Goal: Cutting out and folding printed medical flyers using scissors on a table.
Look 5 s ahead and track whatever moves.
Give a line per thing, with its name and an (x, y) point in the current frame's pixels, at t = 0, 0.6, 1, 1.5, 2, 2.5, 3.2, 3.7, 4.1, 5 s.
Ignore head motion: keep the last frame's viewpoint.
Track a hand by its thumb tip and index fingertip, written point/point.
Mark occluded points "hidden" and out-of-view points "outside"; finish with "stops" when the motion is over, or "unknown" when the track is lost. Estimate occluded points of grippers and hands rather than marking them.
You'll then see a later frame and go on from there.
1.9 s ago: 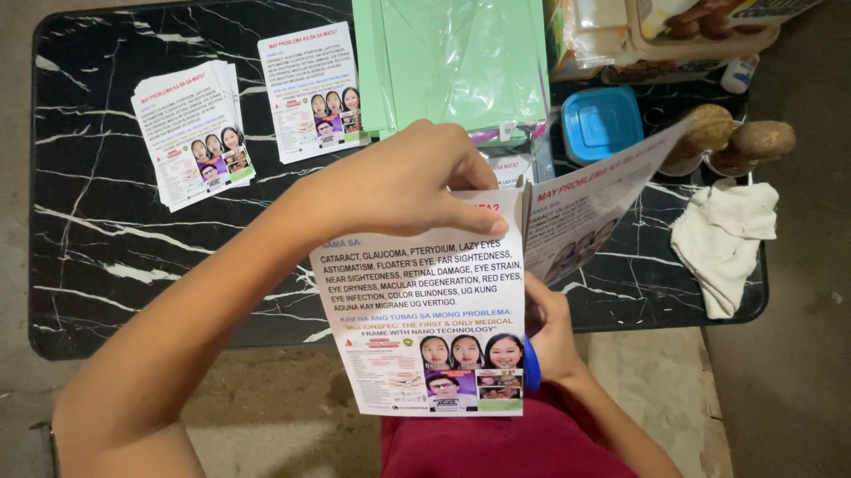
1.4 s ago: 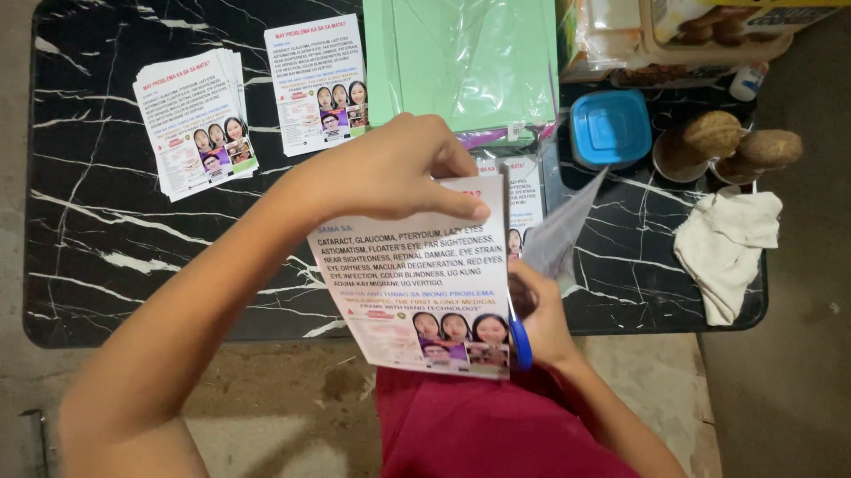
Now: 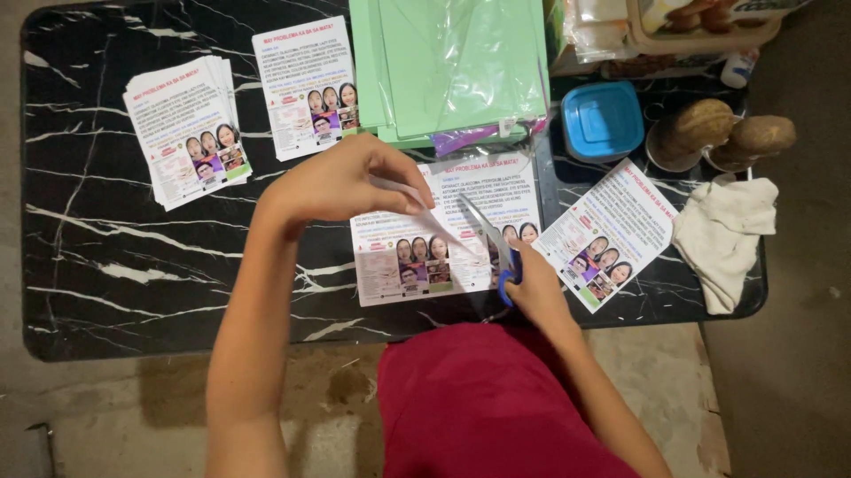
single printed flyer: (425, 223) (406, 232) (430, 252) (416, 269) (331, 229) (204, 185) (202, 173) (210, 152) (205, 140) hidden
single printed flyer: (606, 236) (606, 236) (606, 236) (632, 256) (650, 273) (569, 197) (304, 108) (293, 116) (306, 107) (303, 95)
stack of cut flyers: (187, 130) (187, 130) (187, 130) (187, 130) (187, 130) (187, 130) (187, 130) (187, 130) (192, 138) (220, 160)
left hand: (417, 214)/(429, 200) (431, 149)/(423, 150) (419, 173)/(417, 155) (383, 263)/(345, 232) (254, 226)/(248, 218) (120, 159)/(119, 152) (128, 138)/(119, 130) (143, 118)/(131, 107) (221, 137)/(136, 130) (203, 157)/(190, 169)
right hand: (504, 279)/(514, 239) (509, 303)/(513, 258) (543, 268)/(569, 243) (639, 298)/(704, 295) (682, 315)/(706, 305) (611, 243)/(641, 226) (363, 134)/(363, 115) (339, 130)/(344, 112) (321, 116)/(356, 73) (254, 142)/(267, 123)

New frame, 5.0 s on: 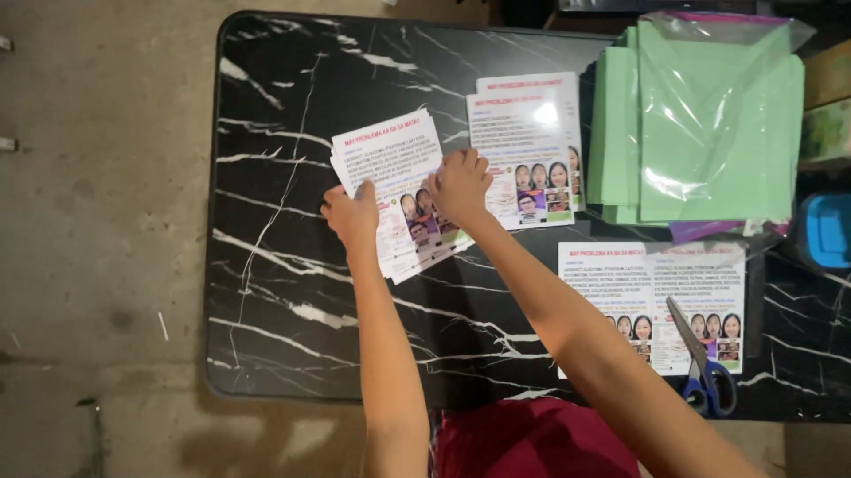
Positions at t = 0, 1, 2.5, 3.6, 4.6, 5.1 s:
stack of cut flyers: (402, 195) (424, 256) (471, 280) (463, 298) (490, 306) (490, 306)
left hand: (370, 183)/(347, 190) (379, 236)/(346, 239) (441, 286)/(428, 268) (418, 311)/(399, 281) (461, 309)/(436, 297) (467, 312)/(429, 291)
right hand: (430, 178)/(448, 161) (448, 247)/(469, 218) (509, 277)/(525, 253) (492, 291)/(503, 271) (511, 288)/(517, 269) (516, 286)/(527, 278)

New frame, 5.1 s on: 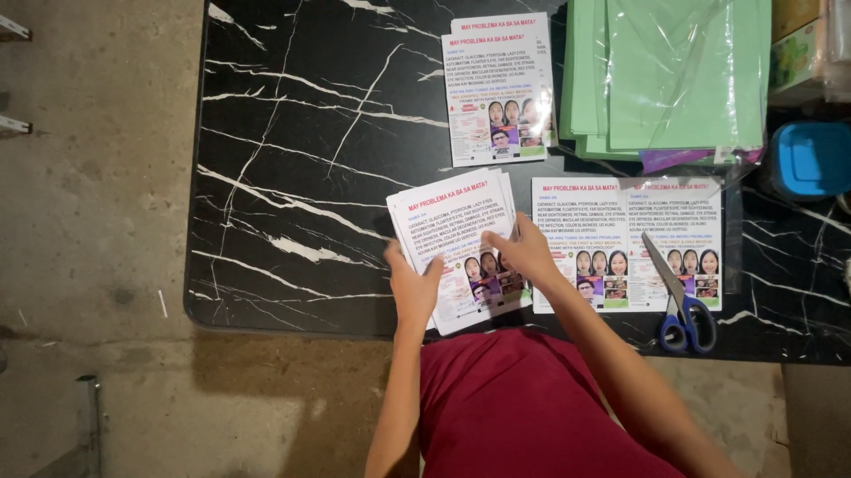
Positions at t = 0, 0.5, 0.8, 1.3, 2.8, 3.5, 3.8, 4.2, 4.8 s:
stack of cut flyers: (459, 250) (459, 249) (463, 245) (476, 235) (469, 213) (473, 249) (457, 232) (389, 214) (366, 217)
left hand: (438, 258)/(402, 241) (430, 248)/(410, 243) (429, 248)/(412, 232) (433, 251)/(421, 239) (434, 225)/(414, 218) (437, 247)/(424, 232) (432, 246)/(418, 232) (391, 259)/(361, 253) (349, 253)/(340, 255)
right hand: (488, 236)/(501, 230) (492, 233)/(500, 225) (495, 232)/(505, 225) (506, 226)/(521, 195) (489, 210)/(499, 193) (487, 238)/(493, 213) (491, 235)/(492, 219) (452, 243)/(450, 223) (428, 232)/(424, 200)

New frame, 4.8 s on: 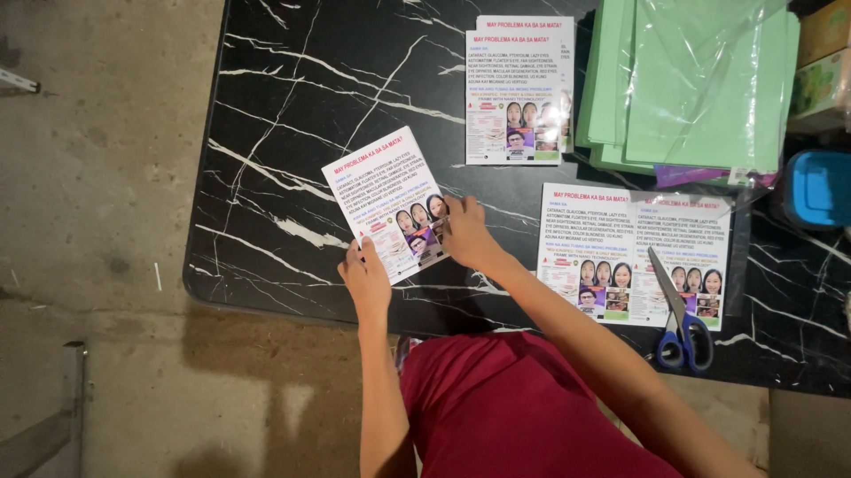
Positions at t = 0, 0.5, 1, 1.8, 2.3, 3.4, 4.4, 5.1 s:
stack of cut flyers: (521, 86) (521, 86) (521, 86) (513, 93) (500, 106) (499, 116) stops
left hand: (367, 241)/(356, 242) (356, 239)/(360, 240) (347, 237)/(355, 235) (484, 106)/(450, 115) (469, 109)/(434, 116) (463, 111)/(441, 125) (475, 114)/(440, 117) (468, 118)/(446, 123)
right hand: (447, 226)/(445, 195) (450, 220)/(452, 196) (467, 210)/(467, 187) (518, 134)/(566, 119) (522, 137)/(555, 132) (529, 145)/(543, 148) (525, 149)/(539, 152) (539, 147)/(539, 148)

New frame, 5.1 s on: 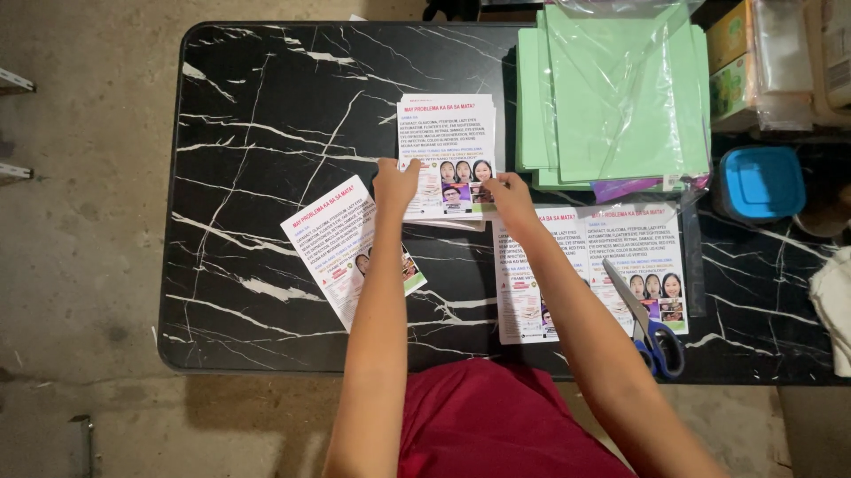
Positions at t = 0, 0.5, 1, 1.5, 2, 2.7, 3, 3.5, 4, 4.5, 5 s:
stack of cut flyers: (447, 158) (451, 156) (447, 160) (447, 159) (448, 157) (464, 152) (464, 158) (465, 183) (466, 170) (463, 177) (465, 194)
left hand: (416, 161)/(398, 167) (428, 164)/(414, 165) (428, 169)/(405, 168) (427, 167)/(396, 169) (421, 160)/(412, 165) (429, 165)/(422, 146) (441, 177)/(415, 158) (452, 185)/(409, 152) (441, 177)/(396, 155) (440, 181)/(403, 163) (413, 210)/(401, 190)
right hand: (486, 180)/(488, 180) (485, 183)/(501, 177) (482, 183)/(495, 179) (480, 181)/(501, 172) (487, 178)/(495, 174) (492, 160)/(503, 136) (487, 165)/(496, 140) (489, 180)/(504, 149) (490, 174)/(511, 158) (489, 179)/(503, 158) (498, 180)/(498, 161)

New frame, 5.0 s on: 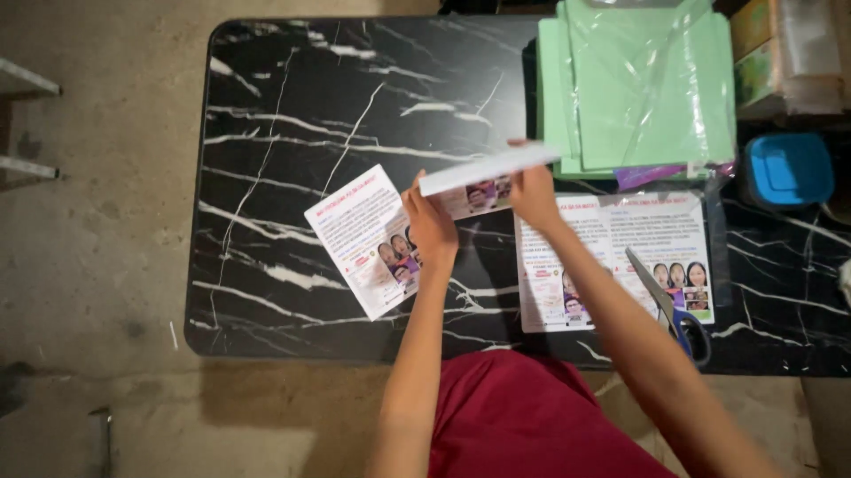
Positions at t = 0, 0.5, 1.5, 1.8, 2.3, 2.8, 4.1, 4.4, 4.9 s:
blue-handled scissors: (670, 308) (670, 308) (670, 308) (670, 308) (670, 308) (670, 308) (652, 286) (644, 293) (652, 295)
stack of cut flyers: (371, 242) (371, 242) (367, 230) (355, 236) (340, 247) (333, 247) (387, 303) stops
stack of cut flyers: (483, 179) (461, 173) (471, 188) (455, 193) (438, 204) (443, 212) stops
left hand: (431, 196)/(419, 176) (434, 205)/(426, 202) (422, 221)/(372, 192) (407, 228)/(362, 203) (358, 254)/(303, 254) (323, 295)/(307, 297) (546, 294)/(507, 271) (546, 286)/(500, 254) (545, 270)/(527, 253)
right hand: (516, 165)/(515, 145) (500, 172)/(500, 154) (512, 192)/(514, 167) (495, 201)/(500, 174) (481, 219)/(487, 180) (402, 269)/(393, 246) (664, 303)/(688, 276) (645, 332)/(679, 292) (669, 329)/(685, 294)

